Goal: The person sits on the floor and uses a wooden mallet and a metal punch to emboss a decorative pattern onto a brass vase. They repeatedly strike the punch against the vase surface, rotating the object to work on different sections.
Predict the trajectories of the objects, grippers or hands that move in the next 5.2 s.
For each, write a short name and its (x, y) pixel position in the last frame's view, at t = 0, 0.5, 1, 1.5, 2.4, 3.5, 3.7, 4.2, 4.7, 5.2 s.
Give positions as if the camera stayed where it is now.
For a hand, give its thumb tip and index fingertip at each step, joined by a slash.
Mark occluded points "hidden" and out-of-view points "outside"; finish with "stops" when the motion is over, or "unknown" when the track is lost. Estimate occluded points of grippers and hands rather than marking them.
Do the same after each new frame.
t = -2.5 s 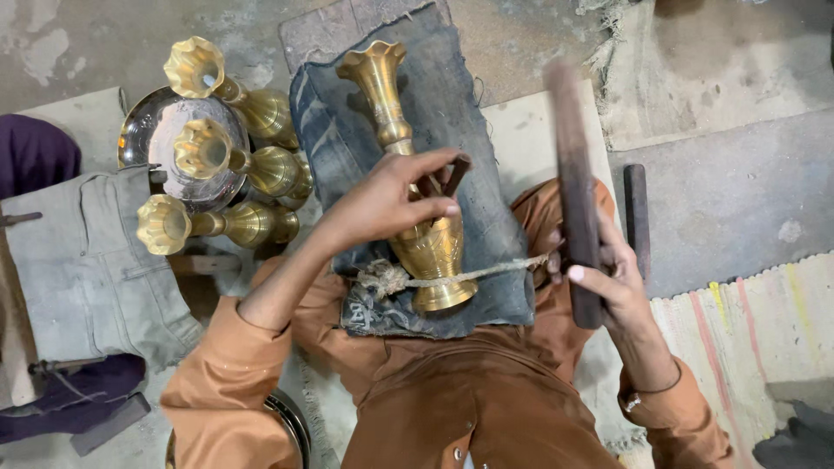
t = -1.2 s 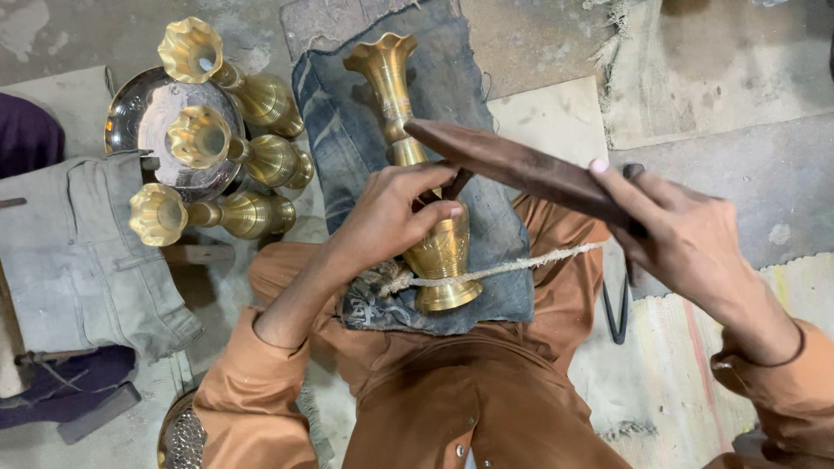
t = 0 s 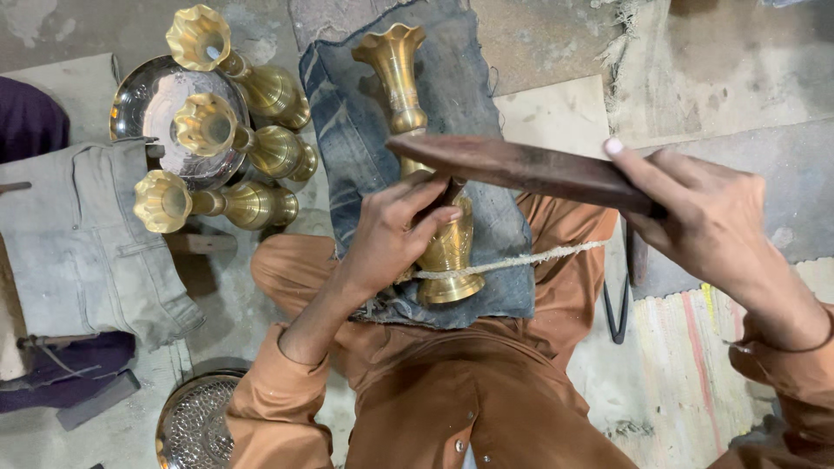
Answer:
dark wooden mallet stick: (528, 169) (541, 135) (551, 106) (537, 126) (524, 189) (615, 122) (542, 172) (558, 127) (630, 106) (547, 141)
small metal punch: (451, 193) (439, 194) (434, 200) (433, 201) (440, 214) (476, 179) (477, 185) (467, 178) (453, 194) (449, 199)
left hand: (456, 209)/(448, 179) (451, 213)/(445, 178) (445, 217)/(433, 184) (443, 219)/(437, 188) (447, 230)/(445, 199) (471, 209)/(495, 152) (471, 211)/(491, 159) (468, 206)/(469, 156) (465, 209)/(459, 167) (460, 213)/(454, 174)
right hand: (609, 206)/(623, 132) (620, 205)/(638, 128) (600, 202)/(604, 126) (614, 205)/(621, 128) (617, 223)/(613, 165) (588, 208)/(623, 157) (586, 208)/(617, 155) (592, 198)/(620, 126) (597, 189)/(628, 108) (611, 191)/(624, 115)

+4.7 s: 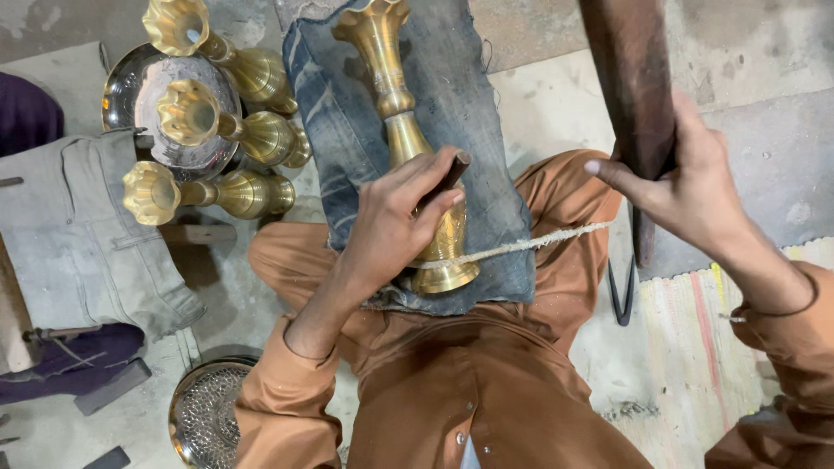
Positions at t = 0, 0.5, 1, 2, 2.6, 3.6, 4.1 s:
dark wooden mallet stick: (633, 78) (545, 119) (548, 121) (601, 88) (563, 146) (624, 82) (594, 90)
small metal punch: (447, 179) (443, 183) (437, 182) (443, 186) (446, 159) (459, 163) (455, 171)
left hand: (459, 193)/(452, 149) (455, 198)/(447, 157) (451, 199)/(441, 160) (452, 208)/(444, 169) (455, 186)/(449, 134) (464, 189)/(464, 140) (464, 192)/(461, 149)
right hand: (599, 169)/(631, 80) (614, 171)/(626, 88) (621, 157)/(645, 72) (582, 187)/(596, 111) (605, 204)/(625, 137) (587, 175)/(616, 106) (592, 180)/(622, 102)

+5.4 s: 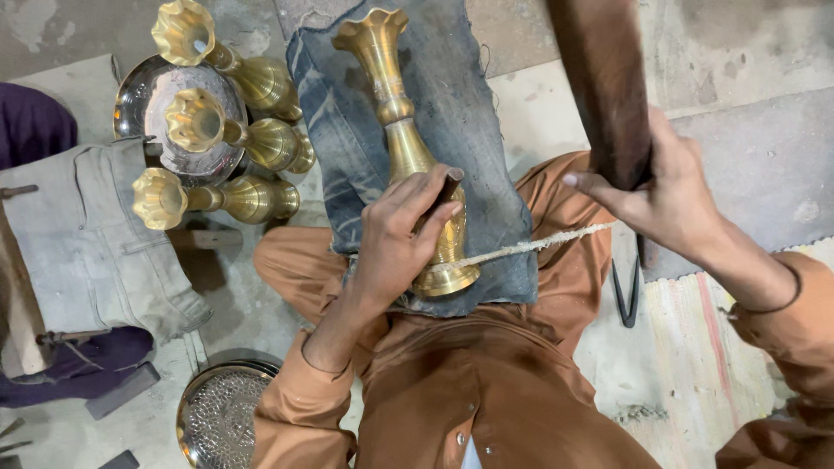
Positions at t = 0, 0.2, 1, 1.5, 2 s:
dark wooden mallet stick: (603, 85) (597, 86) (593, 179) (580, 206) (576, 213)
small metal punch: (446, 190) (449, 189) (359, 251) hidden hidden
left hand: (457, 204)/(445, 170) (460, 206)/(451, 170) (387, 259)/(378, 239) (431, 277)/(461, 257) (440, 275)/(468, 242)
right hand: (585, 178)/(599, 101) (587, 178)/(599, 107) (553, 239)/(574, 219) (530, 253)/(553, 247) (528, 259)/(547, 245)

